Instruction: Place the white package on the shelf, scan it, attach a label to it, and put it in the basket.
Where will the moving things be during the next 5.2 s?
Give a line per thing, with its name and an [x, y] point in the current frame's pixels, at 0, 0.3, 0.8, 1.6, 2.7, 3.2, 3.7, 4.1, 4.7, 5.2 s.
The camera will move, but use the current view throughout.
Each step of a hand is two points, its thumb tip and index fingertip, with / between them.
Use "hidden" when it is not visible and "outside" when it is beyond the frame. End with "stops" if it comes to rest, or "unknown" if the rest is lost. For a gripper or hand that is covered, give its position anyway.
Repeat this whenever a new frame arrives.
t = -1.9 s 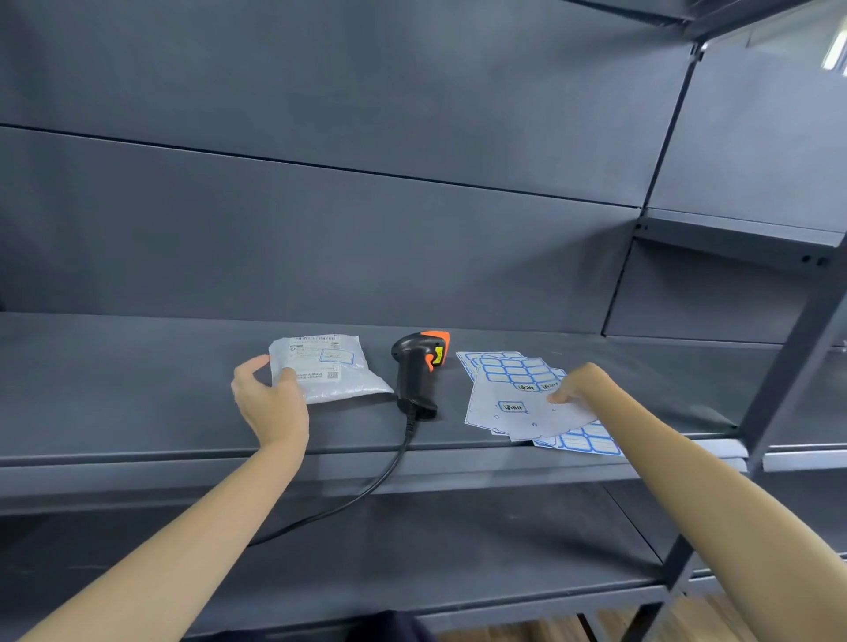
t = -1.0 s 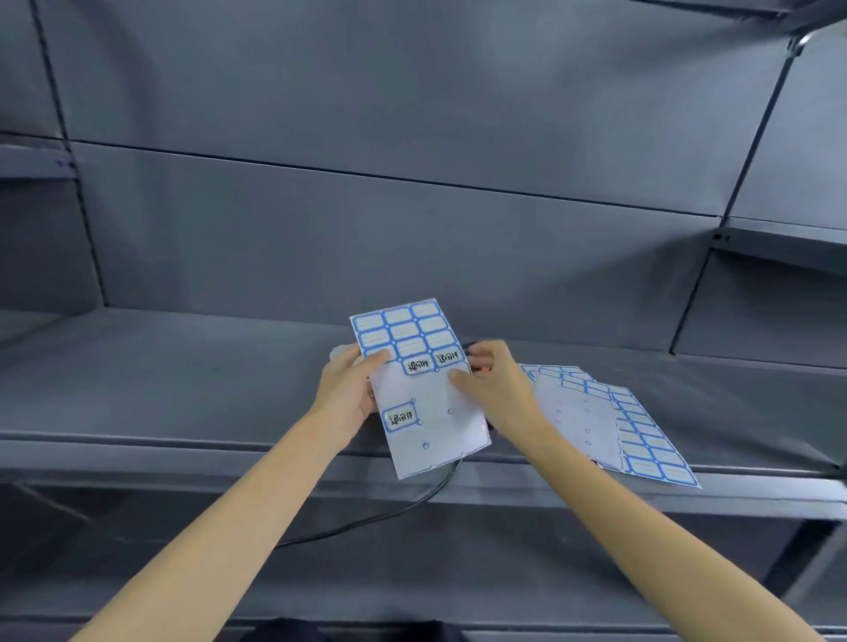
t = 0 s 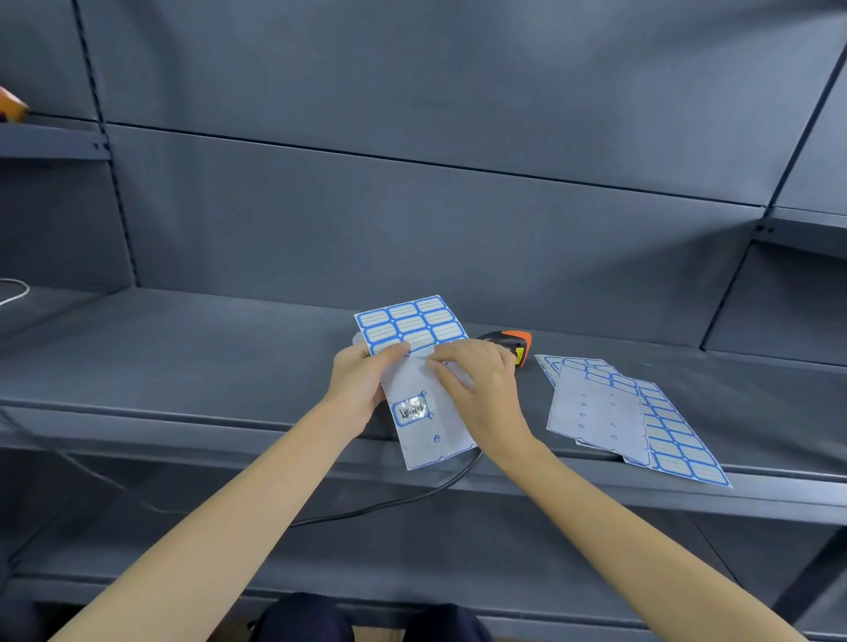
small white package: [400, 357] [400, 357] [400, 357] [400, 357] [422, 367] [413, 355] [562, 359] [784, 436] outside outside
blue-bordered label sheet: [416, 380] [361, 367] [326, 385] [325, 390] [608, 389] [588, 404] stops
left hand: [406, 349]/[408, 336] [338, 336]/[332, 328] [305, 346]/[298, 339] [302, 351]/[294, 343] [400, 360]/[361, 359] [383, 358]/[369, 351] [489, 355]/[492, 337] [688, 428]/[689, 416] outside outside
right hand: [435, 360]/[430, 358] [468, 330]/[465, 334] [431, 347]/[431, 354] [416, 373]/[415, 372] [641, 368]/[640, 370] [615, 388]/[625, 370] [639, 393]/[658, 376] [814, 462]/[846, 442] outside outside

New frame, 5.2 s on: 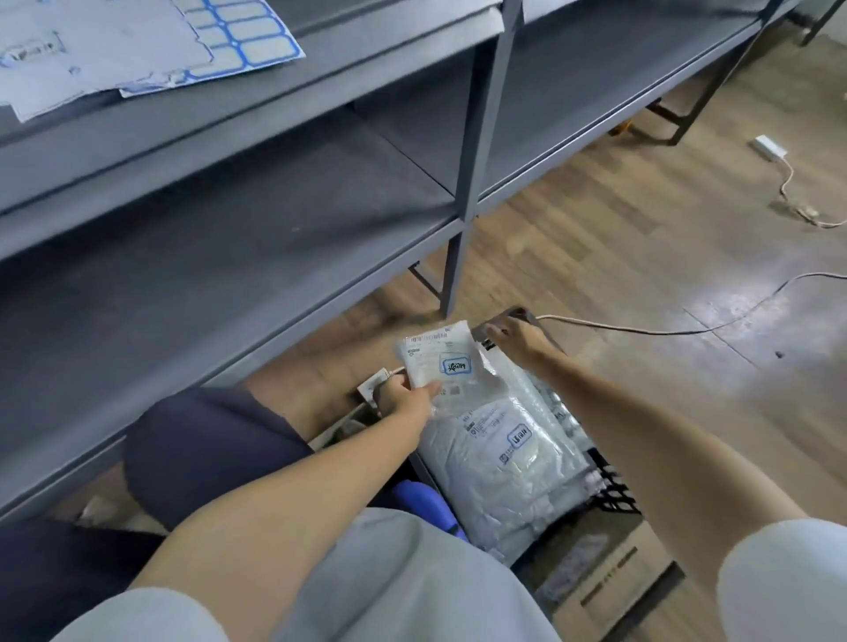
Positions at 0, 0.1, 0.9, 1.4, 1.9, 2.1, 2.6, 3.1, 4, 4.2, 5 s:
small white package: [447, 365] [444, 366] [464, 360] [507, 370] [501, 363] [497, 359] hidden hidden hidden hidden hidden
left hand: [439, 385]/[425, 381] [441, 386]/[428, 389] [448, 392]/[433, 380] [407, 374]/[398, 363] [392, 361]/[385, 350] [390, 349]/[382, 334] [290, 327]/[279, 309] outside outside outside outside
right hand: [484, 328]/[487, 337] [461, 352]/[468, 367] [474, 365]/[477, 363] [528, 366]/[541, 353] [498, 373]/[506, 352] [504, 371]/[504, 355] [369, 290]/[376, 273] [35, 393]/[56, 359] outside outside outside

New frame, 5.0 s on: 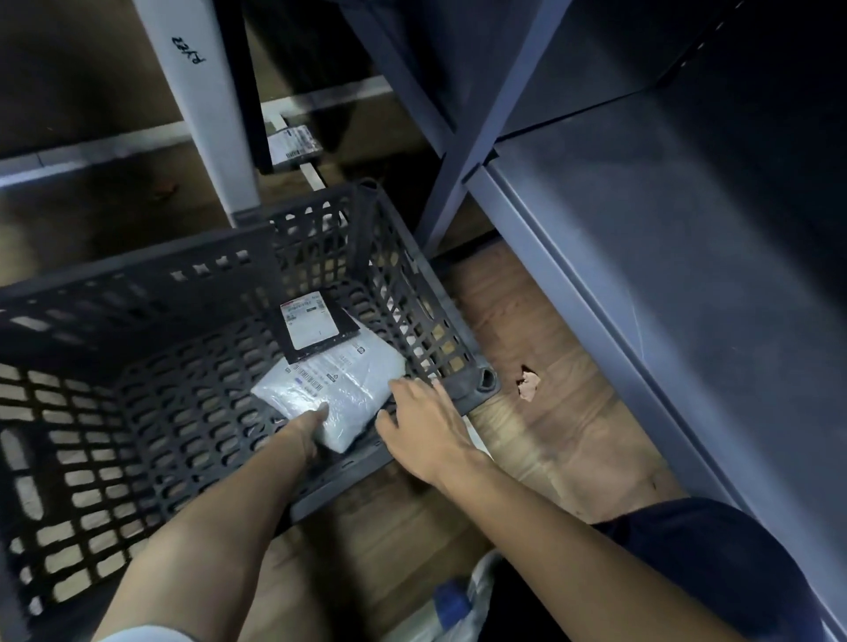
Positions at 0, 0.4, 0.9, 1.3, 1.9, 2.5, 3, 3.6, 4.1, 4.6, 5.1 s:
large white package: [333, 380] [323, 377] [322, 397] [320, 429] hidden hidden hidden hidden hidden hidden hidden
left hand: [337, 408]/[335, 424] [318, 376]/[318, 404] unknown
right hand: [383, 405]/[391, 379] [398, 401]/[402, 381] [451, 414]/[456, 381] [529, 468]/[521, 406] unknown

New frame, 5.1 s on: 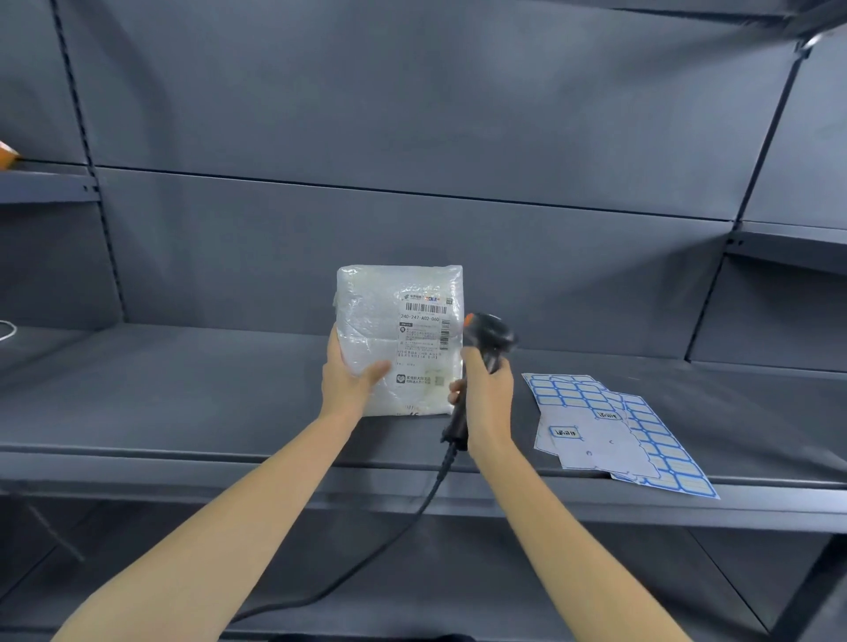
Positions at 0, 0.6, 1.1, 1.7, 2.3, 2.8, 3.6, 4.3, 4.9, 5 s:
blue-bordered label sheet: [585, 421] [585, 421] [585, 421] [585, 421] [585, 421] [588, 421] [463, 344] [419, 380] [409, 370] [408, 369]
large white package: [400, 339] [399, 339] [398, 340] [399, 339] [388, 391] [351, 434] stops
black and orange barcode scanner: [479, 368] [453, 378] [499, 373] [489, 377] [490, 400] stops
left hand: [396, 362]/[356, 319] [395, 362]/[360, 323] [387, 363]/[355, 324] [387, 361]/[352, 322] [362, 388]/[327, 379] [370, 390]/[349, 359] [406, 305]/[428, 338] [401, 363]/[402, 333] [389, 362]/[386, 330] [387, 362]/[385, 330]
right hand: [462, 352]/[468, 360] [437, 372]/[437, 377] [486, 350]/[495, 360] [474, 386]/[497, 387] [525, 370]/[531, 378] [600, 421]/[635, 428] [474, 319]/[484, 305] [452, 358]/[454, 338] [449, 352]/[444, 351] [446, 355]/[443, 353]

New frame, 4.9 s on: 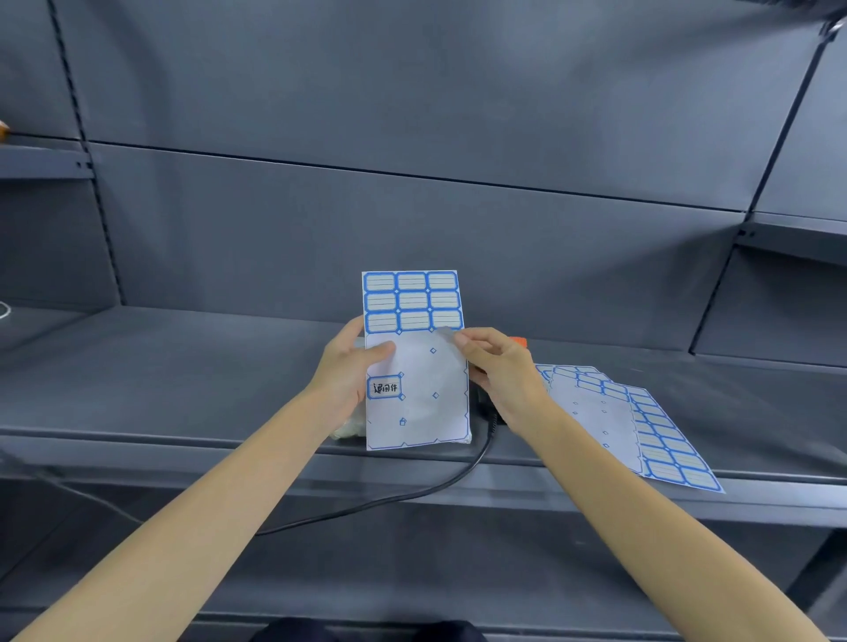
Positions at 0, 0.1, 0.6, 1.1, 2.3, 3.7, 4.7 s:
blue-bordered label sheet: [416, 359] [414, 358] [407, 359] [339, 347] [350, 340] [581, 412] [581, 412]
large white package: [352, 422] [352, 422] [352, 422] [352, 422] [352, 422] [396, 381] [832, 558]
left hand: [393, 350]/[391, 317] [392, 349]/[390, 317] [385, 351]/[383, 323] [316, 341]/[315, 311] [322, 335]/[321, 306] [364, 357]/[327, 347] [748, 498]/[735, 469]
right hand: [456, 340]/[450, 340] [452, 344]/[449, 341] [456, 334]/[447, 332] [451, 344]/[451, 346] [439, 297]/[422, 313] [611, 400]/[622, 388] outside

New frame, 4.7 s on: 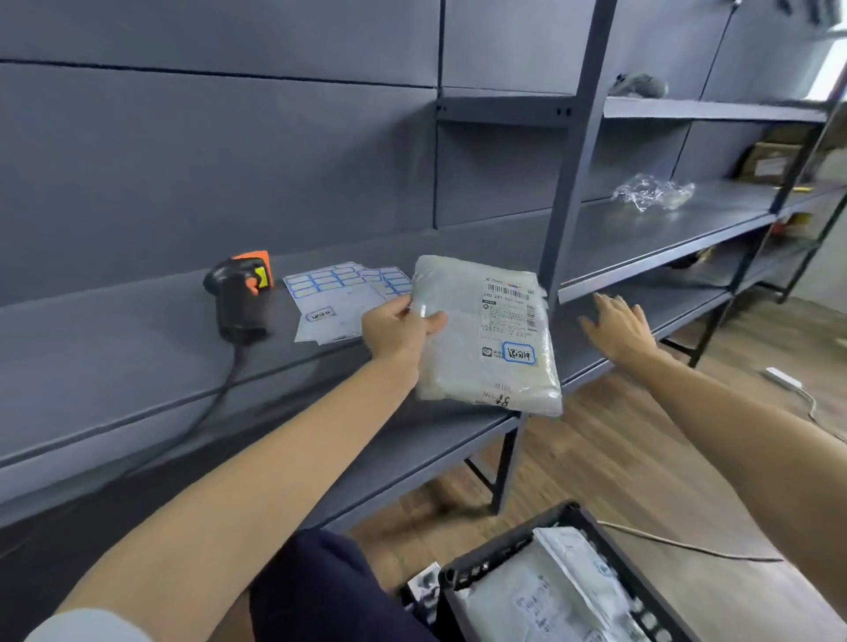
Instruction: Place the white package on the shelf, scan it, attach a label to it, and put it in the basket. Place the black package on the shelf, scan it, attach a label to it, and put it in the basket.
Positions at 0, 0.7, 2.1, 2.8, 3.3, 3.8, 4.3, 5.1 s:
large white package: [484, 335] [558, 542] outside outside outside hidden hidden hidden
left hand: [449, 319]/[432, 301] [526, 523]/[504, 498] [536, 550]/[532, 539] [517, 532]/[512, 526] [413, 476]/[400, 452] [201, 523]/[171, 505] outside outside
right hand: [583, 317]/[597, 297] [594, 474]/[594, 482] outside outside [454, 469]/[456, 458] [245, 496]/[258, 463] outside outside

